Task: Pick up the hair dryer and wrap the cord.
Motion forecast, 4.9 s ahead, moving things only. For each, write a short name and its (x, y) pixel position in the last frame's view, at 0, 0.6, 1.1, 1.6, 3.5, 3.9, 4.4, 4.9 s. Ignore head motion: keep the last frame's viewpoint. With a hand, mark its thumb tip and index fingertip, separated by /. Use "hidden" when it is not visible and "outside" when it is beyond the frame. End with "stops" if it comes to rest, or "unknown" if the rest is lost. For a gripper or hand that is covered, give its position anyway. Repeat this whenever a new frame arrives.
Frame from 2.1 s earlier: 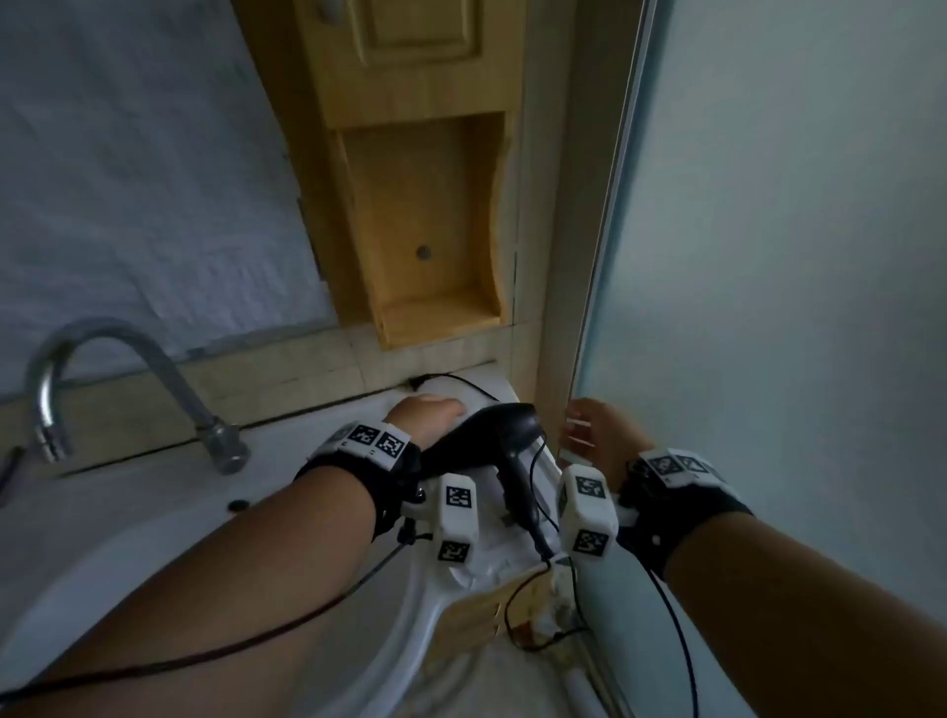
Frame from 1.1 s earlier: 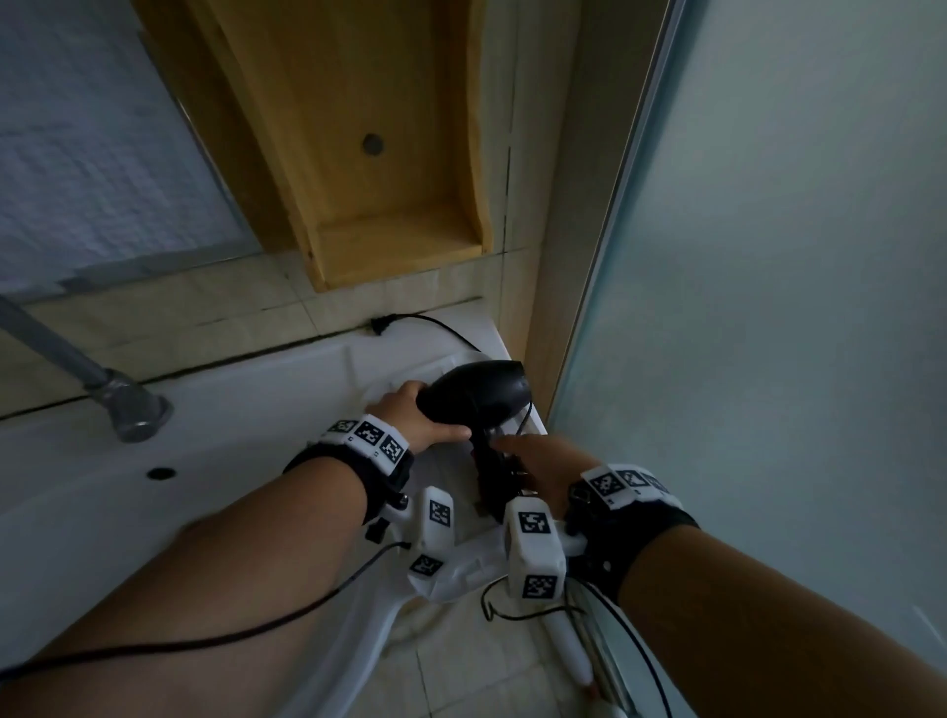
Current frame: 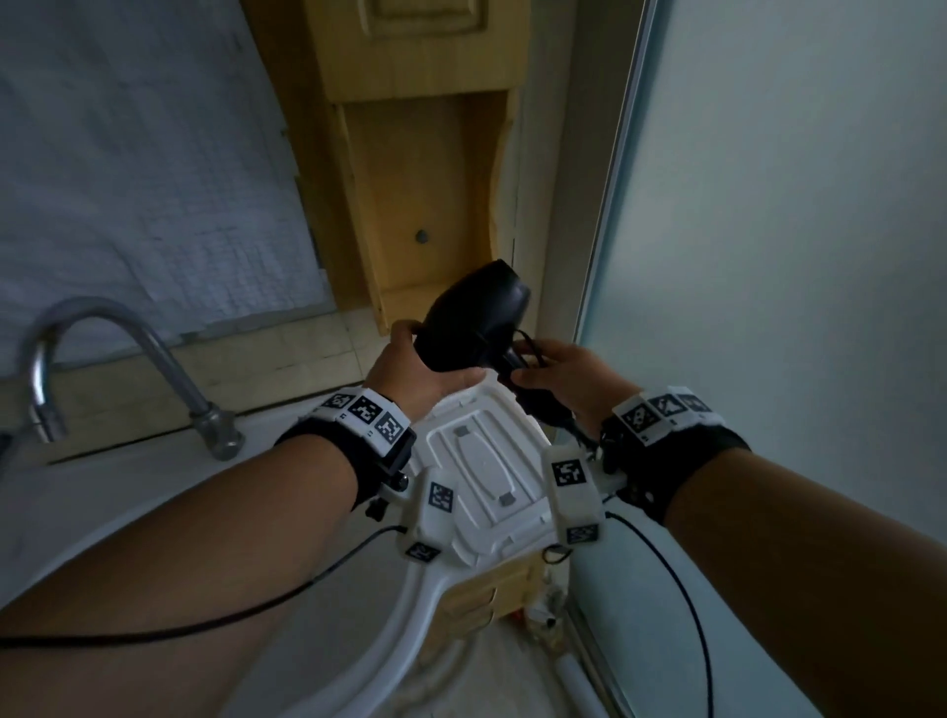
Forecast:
black hair dryer with cord: (473, 321) (340, 251) (5, 324) outside outside outside outside outside
left hand: (482, 369)/(430, 332) (369, 330)/(303, 274) (124, 478)/(54, 380) outside outside outside outside outside
right hand: (508, 380)/(503, 351) (423, 296)/(415, 265) (327, 305)/(306, 352) (321, 469)/(364, 573) (374, 534)/(391, 506) (221, 467)/(231, 404) (150, 546)/(205, 490) (93, 606)/(130, 564)

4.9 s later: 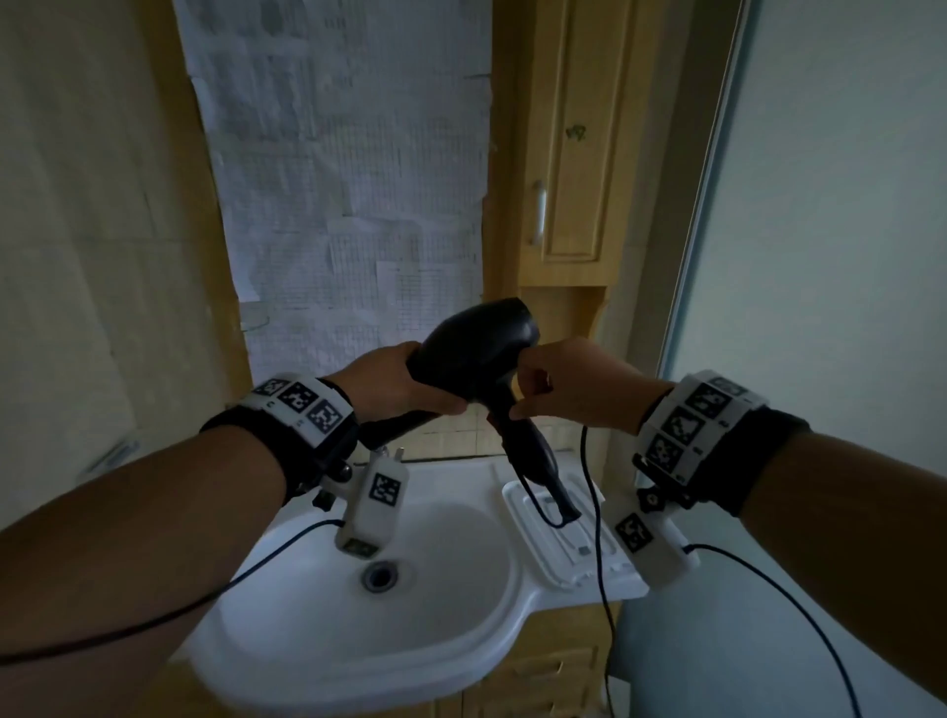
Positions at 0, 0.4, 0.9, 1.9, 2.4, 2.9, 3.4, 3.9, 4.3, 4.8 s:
black hair dryer with cord: (476, 358) (460, 357) (448, 299) (465, 331) (452, 348) (438, 308) (444, 278) (440, 297) (437, 317) (436, 319)
left hand: (468, 405)/(447, 370) (455, 402)/(439, 404) (455, 340)/(464, 364) (462, 384)/(428, 322) (438, 396)/(426, 340) (432, 370)/(441, 357) (465, 327)/(455, 314) (451, 349)/(408, 304) (430, 373)/(407, 316) (418, 399)/(424, 346)
right hand: (513, 407)/(528, 395) (514, 387)/(541, 380) (519, 323)/(507, 314) (485, 375)/(482, 382) (493, 385)/(495, 382) (502, 369)/(482, 382) (472, 384)/(453, 408) (482, 376)/(474, 401) (510, 368)/(506, 389) (508, 355)/(510, 388)

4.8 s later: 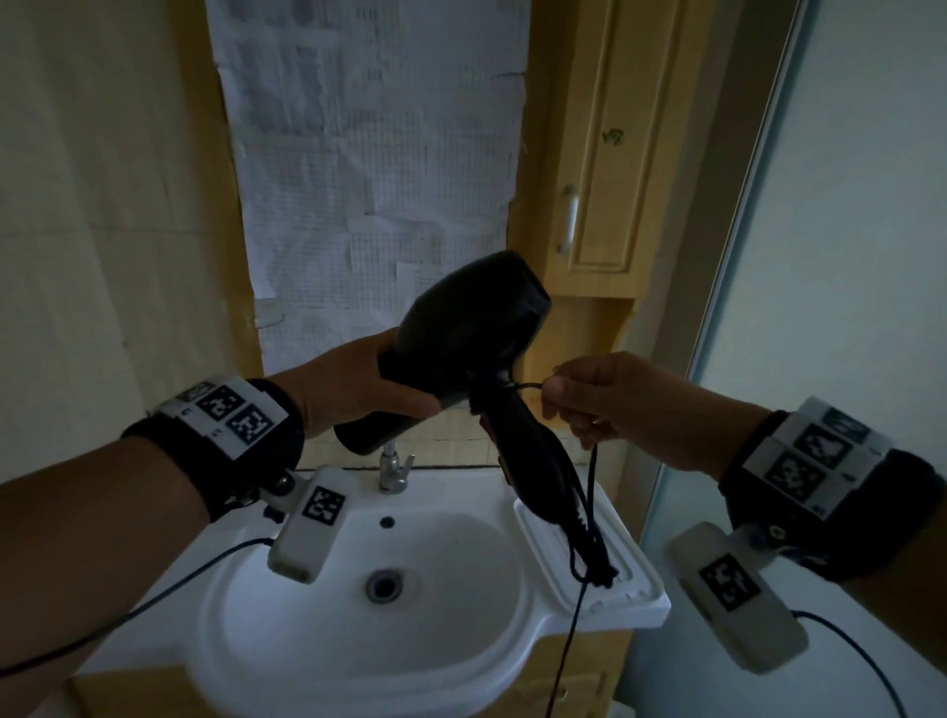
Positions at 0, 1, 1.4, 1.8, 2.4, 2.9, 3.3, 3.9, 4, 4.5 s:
black hair dryer with cord: (468, 335) (484, 296) (470, 329) (448, 346) (465, 311) (466, 287) (471, 294) (483, 359) (480, 367) (461, 356)
left hand: (446, 424)/(451, 362) (511, 354)/(476, 325) (464, 388)/(430, 320) (427, 406)/(417, 325) (458, 404)/(451, 347) (480, 361)/(465, 330) (491, 364)/(448, 318) (459, 417)/(453, 316) (453, 426)/(451, 325) (446, 435)/(444, 354)
right hand: (547, 380)/(546, 415) (509, 407)/(482, 412) (516, 453)/(495, 460) (554, 424)/(547, 452) (543, 383)/(532, 417) (529, 365)/(496, 373) (494, 421)/(483, 383) (508, 453)/(504, 465) (517, 451)/(521, 469) (537, 435)/(542, 455)

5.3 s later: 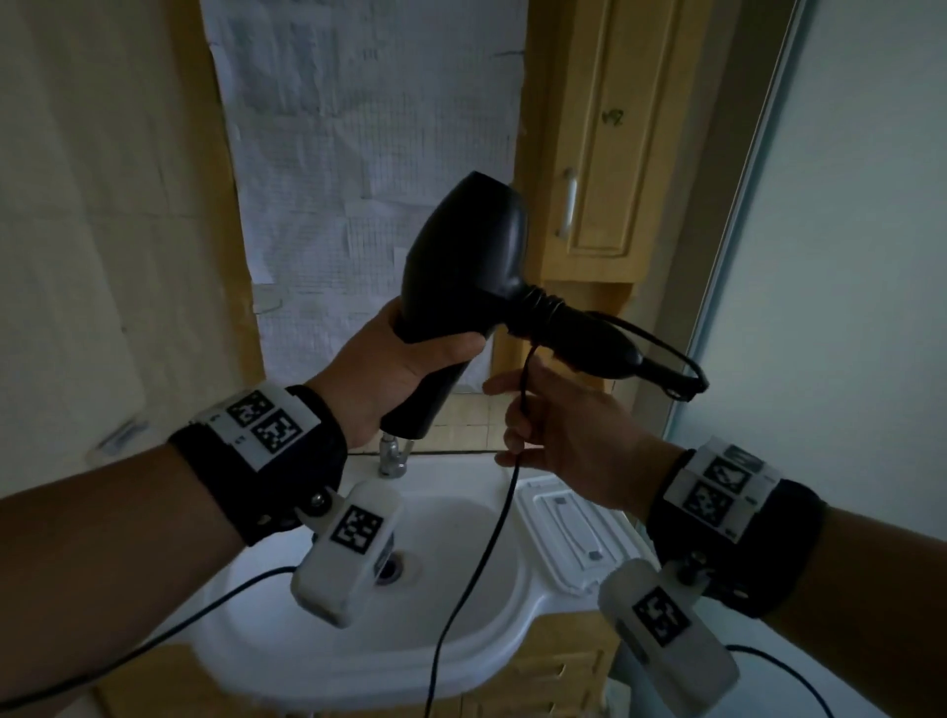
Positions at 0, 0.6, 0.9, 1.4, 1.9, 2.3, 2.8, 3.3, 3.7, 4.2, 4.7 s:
black hair dryer with cord: (466, 278) (462, 306) (448, 334) (443, 340) (451, 297) (466, 291) (474, 313) (467, 351) (459, 341) (455, 317) (452, 318)
left hand: (488, 345)/(473, 317) (453, 370)/(422, 293) (427, 394)/(415, 301) (429, 418)/(422, 336) (454, 379)/(448, 345) (487, 354)/(473, 335) (469, 376)/(432, 305) (443, 412)/(436, 320) (440, 417)/(439, 345) (451, 398)/(446, 358) (461, 380)/(464, 372)
right hand: (529, 353)/(487, 387) (485, 446)/(458, 443) (513, 439)/(503, 467) (524, 413)/(542, 450) (543, 385)/(522, 396) (545, 373)/(513, 395) (498, 435)/(482, 426) (519, 433)/(540, 463) (540, 423)/(558, 449) (571, 374)/(525, 420) (564, 334)/(528, 378)

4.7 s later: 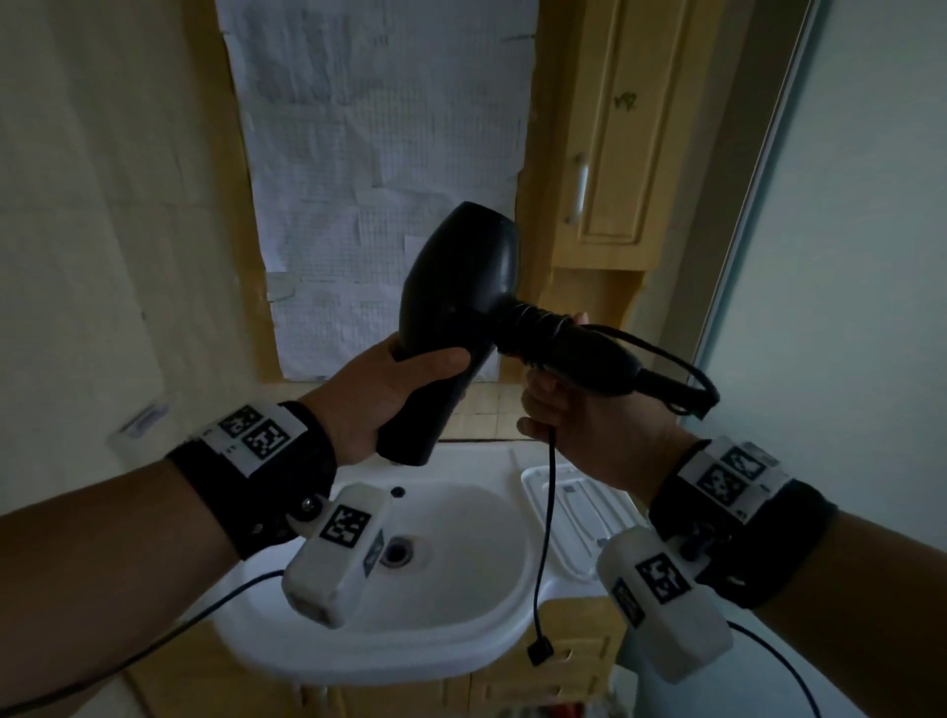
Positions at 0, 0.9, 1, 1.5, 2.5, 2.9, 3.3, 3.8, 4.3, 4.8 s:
black hair dryer with cord: (460, 301) (491, 334) (498, 338) (503, 336) (400, 355) (414, 356) (429, 336) (433, 304) (441, 301) (445, 328)
left hand: (469, 360)/(472, 355) (502, 364)/(518, 371) (512, 370)/(524, 374) (538, 378)/(529, 355) (399, 414)/(375, 321) (401, 421)/(396, 323) (415, 406)/(423, 357) (437, 363)/(438, 335) (461, 355)/(449, 317) (447, 379)/(414, 306)
right hand: (571, 317)/(535, 359) (556, 360)/(565, 372) (560, 360)/(567, 377) (554, 368)/(540, 378) (463, 418)/(454, 426) (504, 375)/(519, 393) (514, 362)/(530, 392) (512, 346)/(502, 369) (473, 386)/(457, 357) (472, 420)/(450, 402)

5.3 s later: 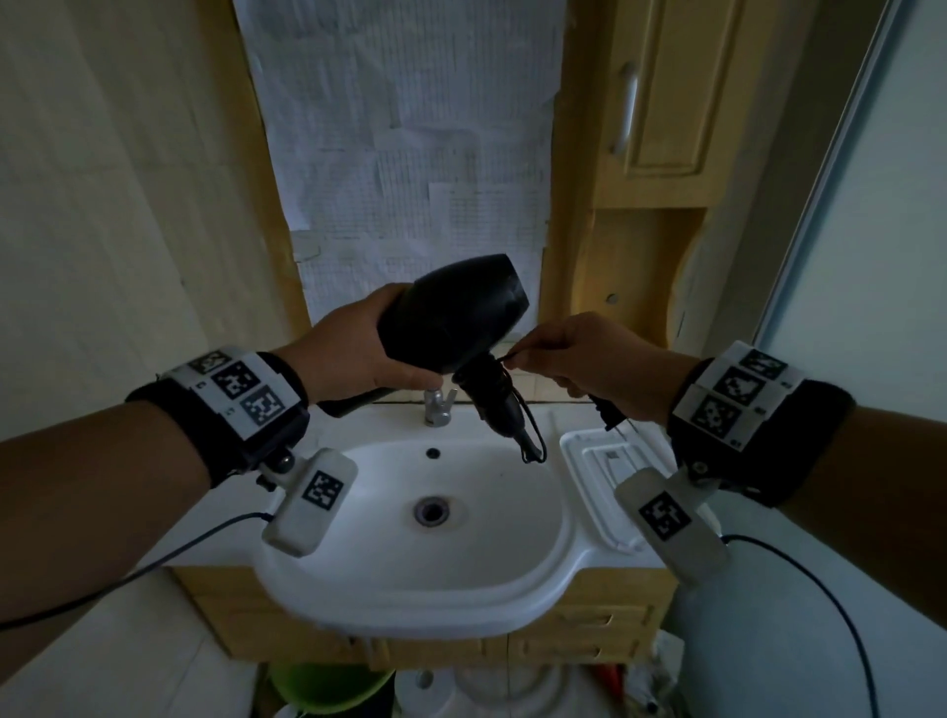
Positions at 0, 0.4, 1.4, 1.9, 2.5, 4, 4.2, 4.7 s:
black hair dryer with cord: (454, 321) (445, 316) (473, 304) (477, 311) (521, 305) (574, 288) (581, 279) (587, 279)
left hand: (442, 379)/(425, 288) (439, 372)/(432, 299) (467, 372)/(470, 309) (472, 383)/(466, 311) (470, 348)/(448, 297) (503, 370)/(513, 350) (499, 371)/(502, 348) (548, 349)/(526, 333)
right hand: (515, 355)/(507, 361) (530, 354)/(522, 350) (536, 329)/(513, 364) (491, 363)/(475, 358) (522, 348)/(510, 346) (578, 330)/(546, 325) (575, 320)/(544, 314) (550, 320)/(539, 302)

